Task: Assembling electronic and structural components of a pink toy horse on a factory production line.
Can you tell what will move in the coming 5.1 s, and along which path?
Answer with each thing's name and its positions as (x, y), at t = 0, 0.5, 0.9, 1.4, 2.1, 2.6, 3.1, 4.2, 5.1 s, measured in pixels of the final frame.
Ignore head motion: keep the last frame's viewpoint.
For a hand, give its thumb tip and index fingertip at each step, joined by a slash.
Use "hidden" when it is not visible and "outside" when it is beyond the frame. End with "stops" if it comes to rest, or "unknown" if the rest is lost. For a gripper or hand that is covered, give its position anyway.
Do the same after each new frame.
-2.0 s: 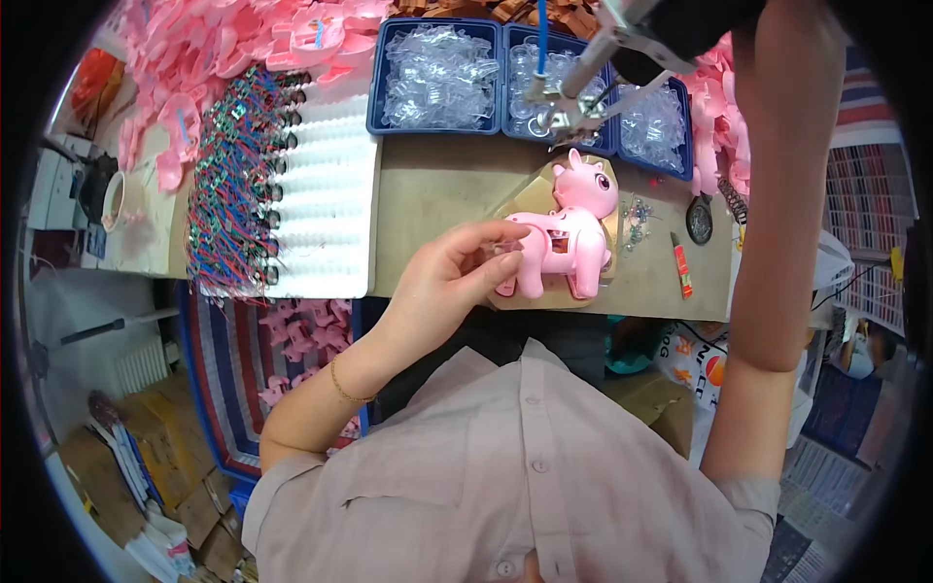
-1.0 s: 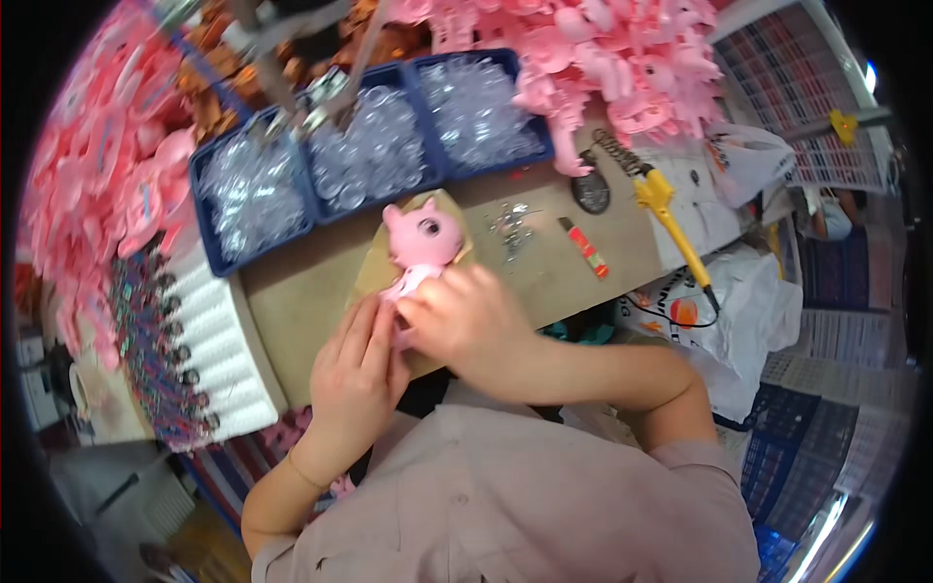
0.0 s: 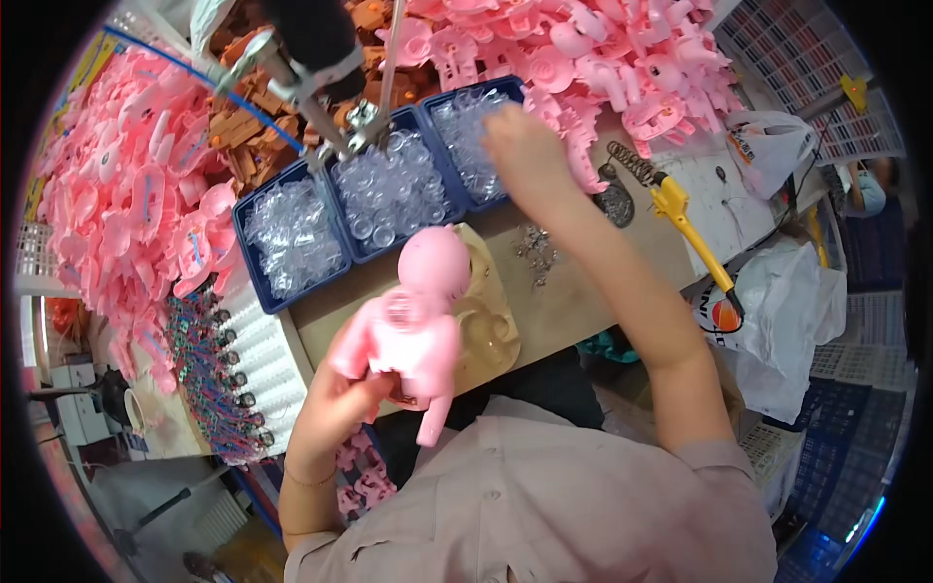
assembled pink toy horse: (411, 324) (381, 369) (370, 380) (377, 383) (401, 423) (368, 390) (353, 448) hidden hidden
left hand: (388, 375)/(376, 310) (372, 431)/(393, 343) (378, 435)/(387, 366) (407, 440)/(381, 361) (419, 430)/(382, 385) (408, 435)/(387, 370) (328, 426)/(389, 387) (239, 125)/(246, 101) (332, 352)/(347, 331)
right hand: (488, 144)/(491, 137) (446, 367)/(430, 343) (420, 400)/(410, 376) (399, 430)/(395, 344) (450, 369)/(417, 337) (393, 304)/(373, 281) (380, 485)/(322, 383) (579, 99)/(555, 86) (457, 358)/(429, 321)

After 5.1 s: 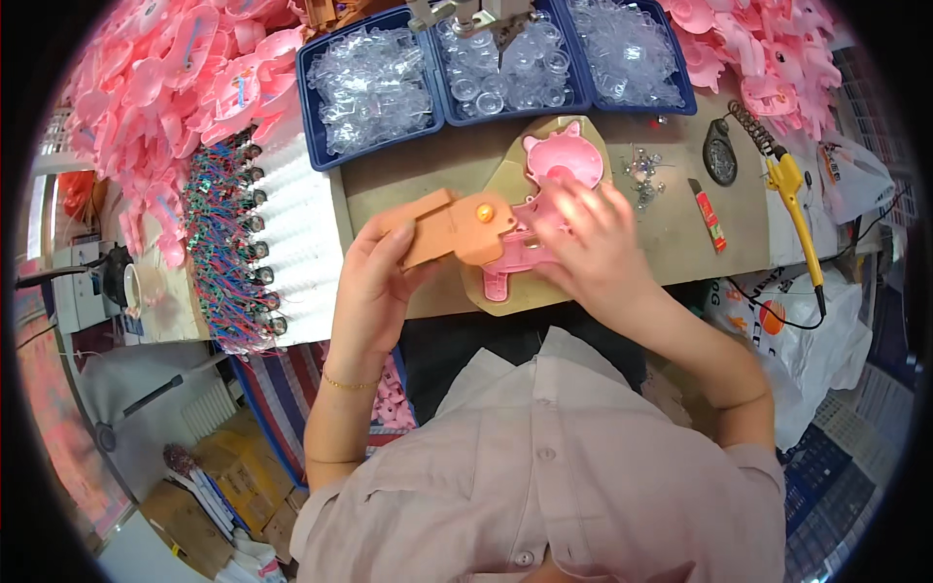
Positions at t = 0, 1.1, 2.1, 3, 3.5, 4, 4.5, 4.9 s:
orange gearbox module: (445, 230) (509, 215) (548, 227) stops
wire harness with speaker and LEDs: hidden hidden hidden (236, 306) (380, 198) (464, 236) (479, 234) (431, 227)
left hand: (402, 220)/(423, 202) (505, 206)/(504, 201) (478, 291)/(460, 265) (231, 293)/(222, 297) (324, 214)/(341, 203) (458, 263)/(426, 194) (472, 256)/(464, 225) (403, 248)/(403, 226)
right hand: (544, 265)/(532, 210) (563, 247)/(570, 225) (625, 211)/(610, 165) (618, 223)/(610, 219) (495, 294)/(480, 287) (540, 196)/(535, 195) (488, 270)/(489, 254) (532, 282)/(517, 282)

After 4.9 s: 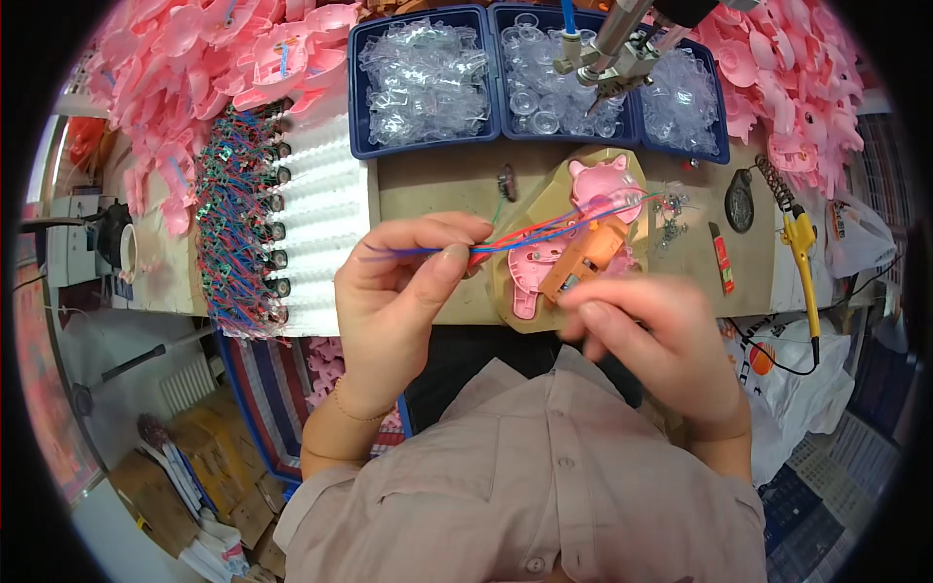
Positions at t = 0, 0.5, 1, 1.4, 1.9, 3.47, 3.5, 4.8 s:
wire harness with speaker and LEDs: (499, 243) (512, 270) (534, 296) (501, 334) (476, 341) (529, 260) stops
yellow soldering iron: (800, 245) (800, 245) (800, 245) (800, 245) (800, 245) (818, 305) (812, 307) (635, 385)
left hand: (466, 261)/(468, 237) (481, 261)/(487, 245) (511, 301)/(506, 287) (484, 361)/(489, 342) (451, 338)/(453, 329) (543, 302)/(547, 296) (545, 303)/(548, 296) (556, 299)/(551, 300)
right hand: (589, 314)/(569, 310) (556, 271)/(529, 270) (577, 234)/(562, 225) (479, 282)/(473, 275) (567, 200)/(554, 183) (822, 328)/(830, 299) (816, 336)/(825, 304) (647, 426)/(632, 365)

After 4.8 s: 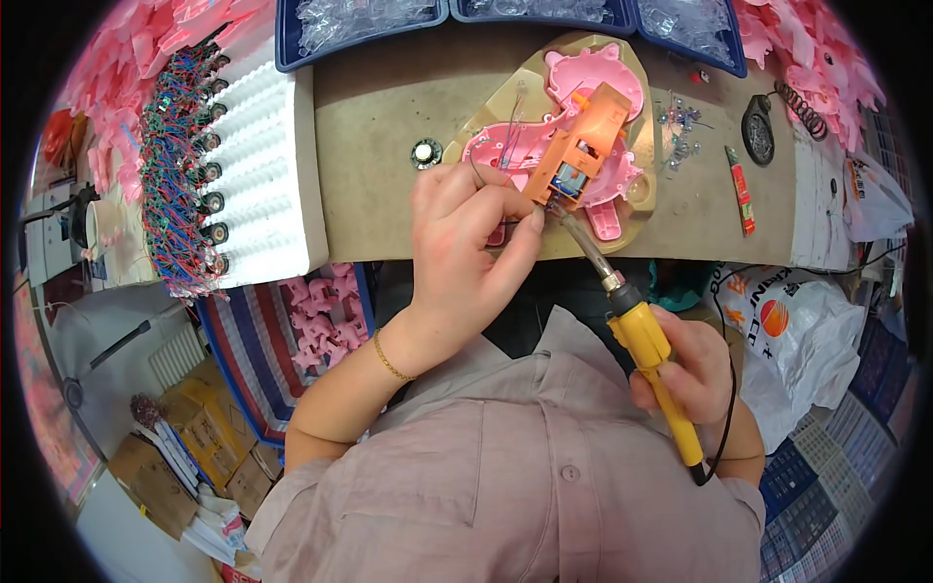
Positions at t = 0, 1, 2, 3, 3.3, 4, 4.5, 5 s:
wire harness with speaker and LEDs: (496, 172) (504, 167) (507, 163) (514, 156) (512, 171) (503, 163) (496, 168) (497, 170)
yellow soldering iron: (641, 335) (709, 308) (681, 313) (711, 306) (752, 295) (727, 313) (696, 324) (679, 327)
left hand: (530, 219)/(522, 219) (531, 213)/(537, 195) (523, 215)/(533, 190) (517, 203)/(528, 176) (484, 184)/(484, 138) (538, 220)/(547, 203) (529, 234)/(535, 217) (527, 233)/(535, 219)
right hand: (653, 390)/(634, 309) (693, 374)/(761, 327) (671, 392)/(729, 328) (698, 399)/(770, 328) (741, 378)/(788, 308) (728, 402)/(775, 324) (695, 395)/(754, 327) (676, 396)/(727, 345)

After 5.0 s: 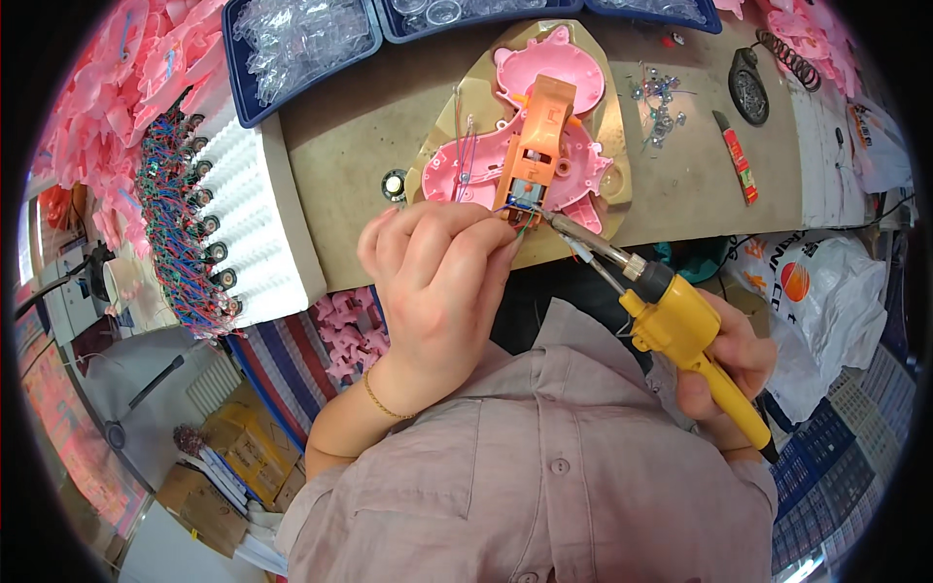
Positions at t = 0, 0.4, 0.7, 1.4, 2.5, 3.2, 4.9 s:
orange gearbox module: (536, 150) (536, 150) (536, 150) (546, 123) (504, 161) stops
wire harness with speaker and LEDs: (461, 189) (462, 190) (461, 186) hidden (438, 182) stops
yellow soldering iron: (675, 321) (662, 332) (693, 312) (796, 258) (694, 311) (681, 306) (669, 314)
left hand: (503, 245)/(503, 235) (503, 243)/(503, 232) (501, 241)/(502, 229) (533, 222)/(548, 201) (528, 225)/(521, 222) stops
right hand: (671, 397)/(722, 342) (674, 381)/(655, 304) (685, 394)/(747, 324) (801, 310)/(820, 263) (685, 393)/(743, 324) (670, 381)/(724, 324) (657, 389)/(695, 323)

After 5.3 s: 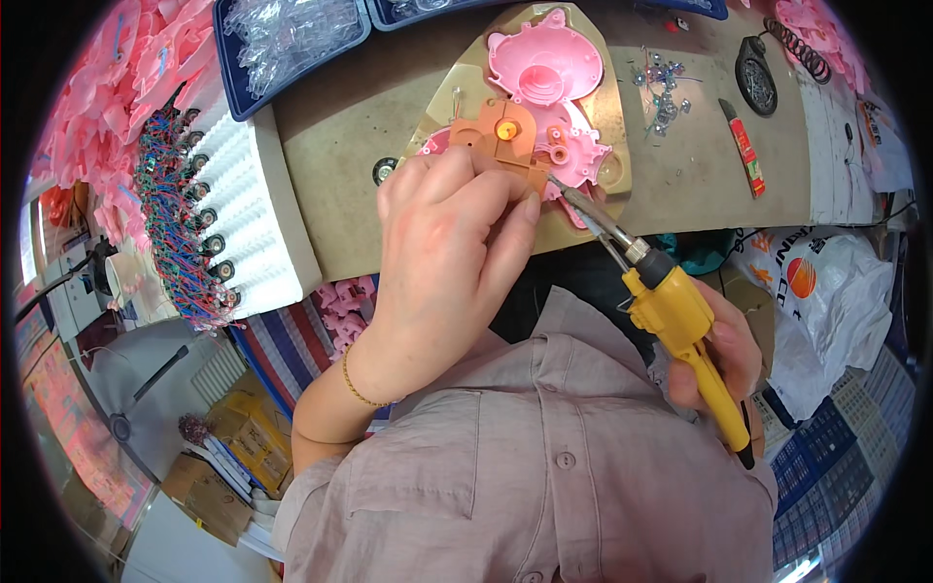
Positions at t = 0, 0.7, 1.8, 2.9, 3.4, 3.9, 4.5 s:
orange gearbox module: (499, 146) (514, 134) (503, 192) hidden hidden (524, 205) (524, 205)
wire harness with speaker and LEDs: (426, 169) (437, 156) (433, 167) (439, 185) (442, 183) (449, 164) (489, 173)
yellow soldering iron: (671, 308) (708, 305) (842, 128) stops
left hand: (525, 212)/(517, 210) (540, 202)/(530, 197) (427, 230)/(424, 204) (446, 211)/(427, 178) (437, 228)/(427, 187) (438, 239)/(438, 184) (440, 234)/(429, 182)
right hand: (660, 388)/(715, 326) (691, 384)/(750, 319) (527, 153)/(511, 129) (487, 208)/(460, 182) (471, 188)/(472, 177) (463, 163)/(428, 138) (449, 193)/(435, 147)

